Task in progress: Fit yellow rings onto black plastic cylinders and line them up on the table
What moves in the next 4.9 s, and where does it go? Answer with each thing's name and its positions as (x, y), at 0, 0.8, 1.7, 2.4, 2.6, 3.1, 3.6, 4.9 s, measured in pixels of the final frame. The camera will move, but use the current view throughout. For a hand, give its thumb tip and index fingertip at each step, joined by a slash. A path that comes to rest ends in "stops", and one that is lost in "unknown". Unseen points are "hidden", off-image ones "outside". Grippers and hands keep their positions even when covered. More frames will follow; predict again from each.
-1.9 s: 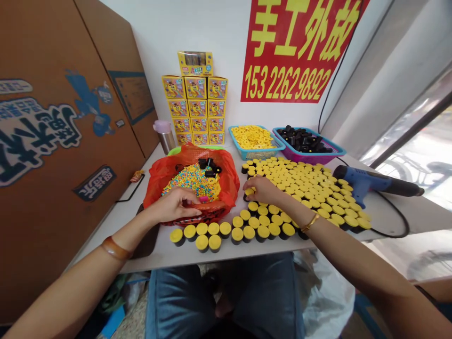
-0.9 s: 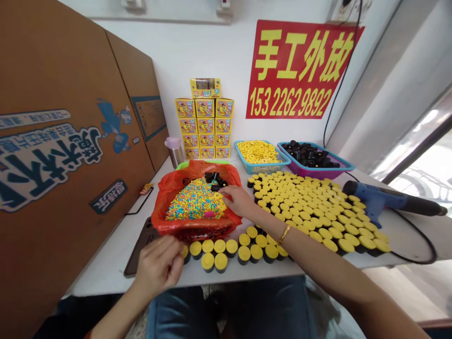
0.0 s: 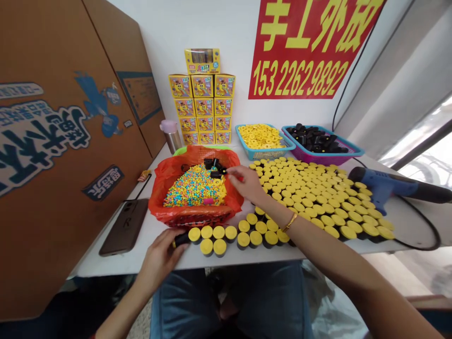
small pink scoop: (208, 201) hidden hidden (208, 175) (208, 174) (199, 178) (211, 185) hidden
black plastic cylinder: hidden hidden (195, 166) (189, 174) (196, 179) (195, 182) (191, 175) (188, 173)
left hand: (185, 246)/(186, 232) (189, 182)/(195, 182) (202, 175)/(199, 170) (199, 180)/(199, 169) (204, 189)/(202, 176) (204, 194)/(203, 179) (201, 182)/(196, 173) (202, 175)/(198, 170)
right hand: (232, 175)/(227, 173) (211, 203)/(203, 207) (203, 193)/(204, 200) (206, 179)/(206, 172) (206, 177)/(204, 172) (198, 174)/(198, 176) (211, 179)/(212, 180) (188, 171)/(195, 168)

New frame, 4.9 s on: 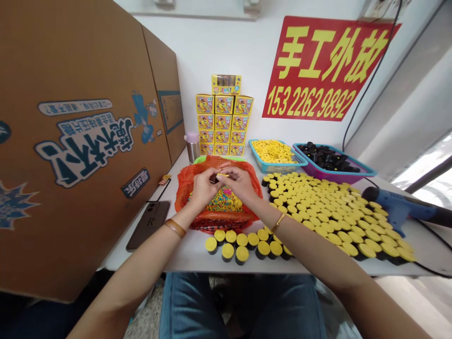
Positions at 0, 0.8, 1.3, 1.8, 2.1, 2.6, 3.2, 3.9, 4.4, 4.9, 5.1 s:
black plastic cylinder: (214, 179) (218, 180) (220, 179) (225, 184) (223, 182) (217, 180) (218, 182) (222, 179) (219, 182) stops
left hand: (226, 182)/(222, 177) (227, 181)/(221, 179) (231, 184)/(224, 177) (231, 190)/(222, 174) (230, 186)/(226, 174) (223, 181)/(222, 174) (223, 185)/(227, 178) (232, 184)/(226, 173) (225, 184)/(226, 179) stops
right hand: (217, 177)/(221, 175) (217, 172)/(219, 176) (220, 171)/(222, 177) (220, 175)/(223, 178) (223, 171)/(220, 178) (223, 171)/(223, 177) (218, 181)/(223, 180) (224, 169)/(225, 184) (221, 178)/(223, 178) stops

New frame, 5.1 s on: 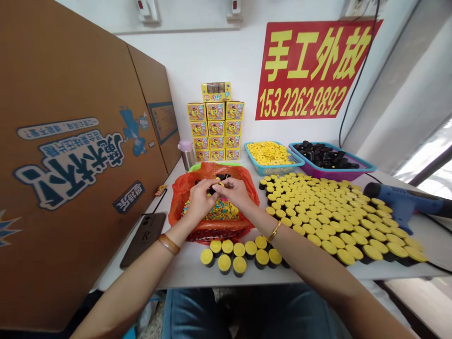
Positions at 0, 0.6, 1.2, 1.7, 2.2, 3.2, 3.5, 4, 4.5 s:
black plastic cylinder: (212, 190) (216, 186) (214, 187) (211, 190) (209, 190) (214, 188) (217, 187) (216, 189) (221, 188)
yellow plastic ring cap: (216, 186) (219, 182) (217, 182) (214, 184) (212, 185) (216, 184) (219, 183) (218, 185) (239, 187)
left hand: (219, 190)/(222, 183) (220, 188)/(220, 175) (219, 189)/(221, 180) (217, 190)/(218, 186) (221, 191)/(218, 183) (225, 192)/(216, 175) (224, 190)/(219, 181) (225, 192)/(220, 183) (220, 174)/(217, 185)
right hand: (214, 184)/(218, 187) (219, 177)/(217, 190) (217, 179)/(218, 190) (214, 186)/(216, 183) (214, 187)/(215, 191) (212, 182)/(220, 194) (221, 172)/(221, 197) (217, 182)/(220, 194) (218, 177)/(219, 190)

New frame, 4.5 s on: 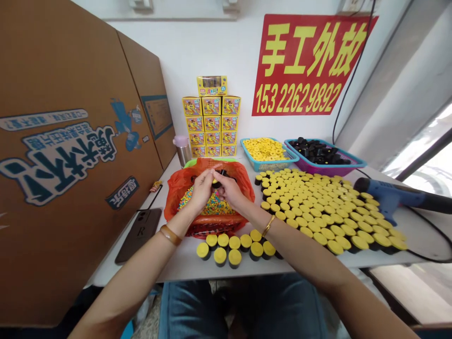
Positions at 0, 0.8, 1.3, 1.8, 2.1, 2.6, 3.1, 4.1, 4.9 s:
small pink scoop: hidden (221, 194) (219, 197) (217, 204) (216, 200) (215, 192) (221, 186) (222, 195) hidden
black plastic cylinder: (216, 184) (259, 189) hidden hidden hidden hidden hidden hidden hidden
yellow plastic ring cap: (235, 183) (259, 186) hidden hidden hidden hidden hidden hidden hidden
black plastic cylinder: hidden hidden hidden hidden hidden (198, 180) (211, 189) (204, 185) (205, 185)
left hand: (215, 170)/(213, 181) (203, 197)/(205, 196) unknown
right hand: (213, 173)/(214, 185) (257, 189)/(258, 182) (221, 199)/(216, 203) (218, 204)/(218, 208) (215, 205)/(214, 211) (214, 197)/(212, 191) (221, 189)/(216, 186) (224, 203)/(226, 194) (226, 206)/(226, 200)

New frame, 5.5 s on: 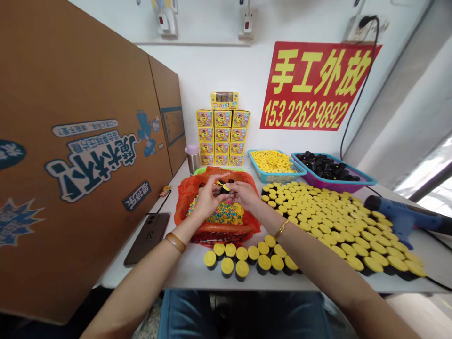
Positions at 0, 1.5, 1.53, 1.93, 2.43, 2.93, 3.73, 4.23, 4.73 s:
black plastic cylinder: (222, 190) (224, 191) (225, 191) (225, 193) (222, 190) (226, 195) (265, 209) hidden hidden
yellow plastic ring cap: (226, 187) (228, 187) (228, 187) (227, 188) (229, 186) (232, 192) (266, 206) hidden hidden
left hand: (230, 196)/(224, 180) (233, 193)/(230, 177) (234, 193)/(230, 177) (227, 181)/(222, 192) (236, 192)/(230, 190) (237, 196)/(236, 192) (219, 197)/(220, 195) (243, 175)/(243, 173) (204, 172)/(205, 177)
right hand: (225, 185)/(231, 188) (226, 186)/(229, 194) (227, 186)/(229, 193) (226, 181)/(225, 195) (229, 181)/(229, 190) (233, 193)/(234, 191) (266, 212)/(263, 207) (232, 204)/(228, 207) (224, 197)/(214, 192)

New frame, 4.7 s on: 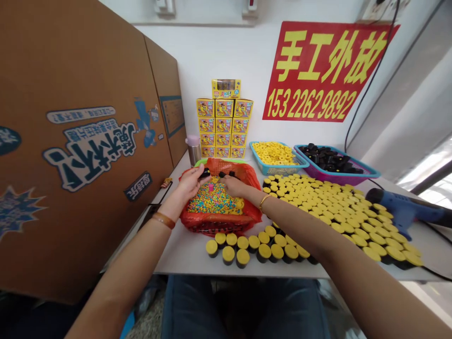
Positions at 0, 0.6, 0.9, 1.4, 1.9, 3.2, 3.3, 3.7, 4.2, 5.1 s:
black plastic cylinder: (204, 175) (202, 181) (206, 182) (202, 181) (214, 190) (223, 190) (221, 186) (217, 185) (216, 184) (228, 181)
yellow plastic ring cap: hidden hidden hidden hidden hidden (230, 178) (223, 181) (221, 184) (221, 179) (230, 178)
left hand: (205, 162)/(206, 167) (207, 173)/(204, 177) (211, 175)/(209, 179) (213, 184)/(208, 177) (221, 197)/(220, 191) (228, 194)/(224, 182) (227, 193)/(221, 177) (229, 192)/(225, 176) (225, 185)/(223, 177) (235, 184)/(233, 183)
right hand: (225, 188)/(215, 183) (229, 192)/(223, 196) (229, 195)/(226, 198) (216, 192)/(220, 181) (217, 185)/(214, 184) (227, 179)/(222, 178) (224, 182)/(219, 180) (223, 188)/(222, 185) (223, 177)/(224, 182) (228, 175)/(228, 182)

